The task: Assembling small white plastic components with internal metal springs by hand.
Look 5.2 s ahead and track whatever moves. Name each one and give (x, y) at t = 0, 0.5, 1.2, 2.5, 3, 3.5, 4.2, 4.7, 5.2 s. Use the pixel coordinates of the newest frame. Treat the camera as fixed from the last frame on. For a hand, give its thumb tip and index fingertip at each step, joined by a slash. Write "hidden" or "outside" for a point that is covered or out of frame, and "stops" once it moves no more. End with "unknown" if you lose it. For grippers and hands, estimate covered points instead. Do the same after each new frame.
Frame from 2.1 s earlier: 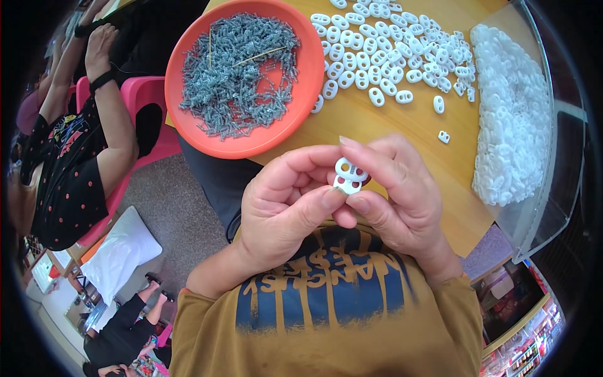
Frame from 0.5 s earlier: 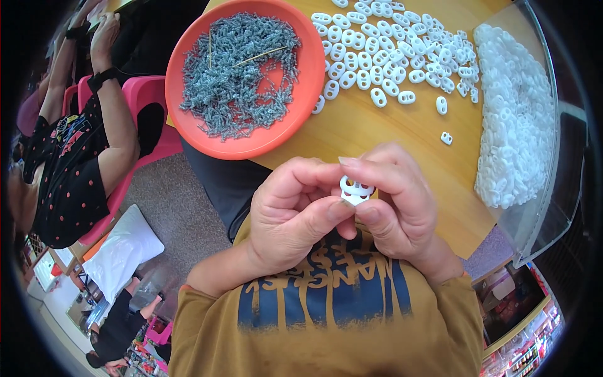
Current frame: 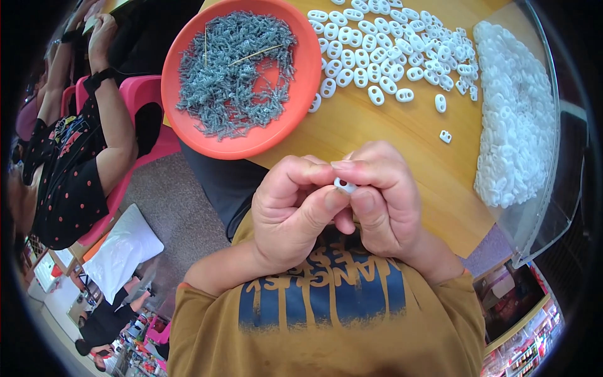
white oval two-hole plastic cord lock: (345, 186) (351, 180) outside hidden hidden hidden hidden hidden hidden
small white two-hole plastic insert: (445, 137) (445, 137) (445, 137) hidden (317, 192) (305, 201) (306, 195) (311, 184) (311, 178)
left hand: (334, 200)/(332, 172) (328, 192)/(331, 159) outside (416, 156)/(418, 148) (305, 195)/(312, 187) (286, 196)/(296, 181) (292, 204)/(292, 186) (296, 187)/(297, 176) (296, 182)/(298, 173)
right hand: (352, 201)/(340, 167) (350, 198)/(344, 157) (393, 183)/(389, 157) (328, 269)/(322, 264) (332, 217)/(321, 194) (308, 213)/(298, 195) (301, 203)/(302, 195) (283, 102)/(273, 95) (278, 74)/(284, 72)

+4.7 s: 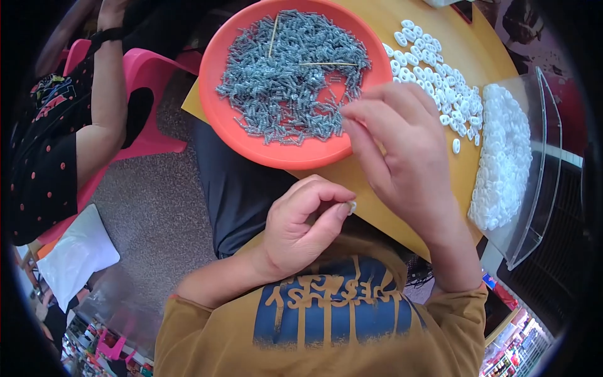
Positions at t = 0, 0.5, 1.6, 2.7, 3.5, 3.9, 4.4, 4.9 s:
small metal spring: hidden hidden hidden hidden hidden hidden (333, 104) (360, 186)
left hand: (342, 208)/(346, 197) (341, 203)/(345, 194) (339, 202)/(341, 191) (338, 202)/(340, 192) (338, 202)/(341, 192) (337, 203)/(340, 194) (333, 209)/(339, 196) (344, 184)/(345, 161)
right hand: (362, 121)/(359, 111) (348, 91)/(352, 91) (355, 121)/(337, 102) (358, 143)/(346, 123) (347, 100)/(350, 96) (342, 98)/(350, 96) (345, 103)/(350, 104) (367, 181)/(366, 179)

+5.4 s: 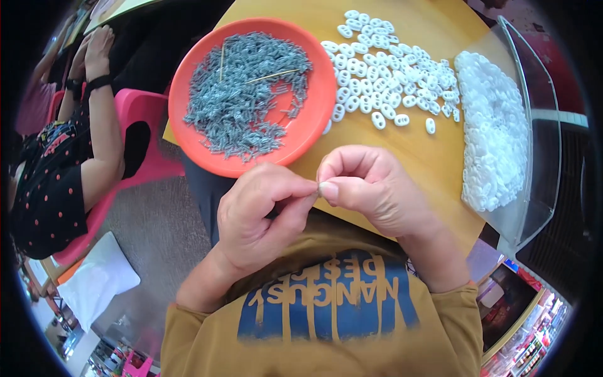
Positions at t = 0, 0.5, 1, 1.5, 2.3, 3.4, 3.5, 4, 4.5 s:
small metal spring: (318, 190) (326, 182) (342, 186) (337, 190) (331, 189) (335, 192) stops
left hand: (311, 193)/(310, 185) (319, 187)/(310, 182) (318, 195)/(327, 174) (318, 192)/(319, 174) (316, 191)/(317, 174) (317, 198)/(324, 186) (319, 197)/(326, 185) (321, 192)/(322, 179) (323, 186)/(326, 174)
right hand: (323, 185)/(324, 185) (336, 183)/(329, 183) (356, 185)/(353, 184) (350, 188)/(345, 187) (341, 190)/(344, 187) (344, 193)/(345, 194) (344, 192)/(345, 193) (341, 196)/(345, 190) (346, 194)/(350, 185)

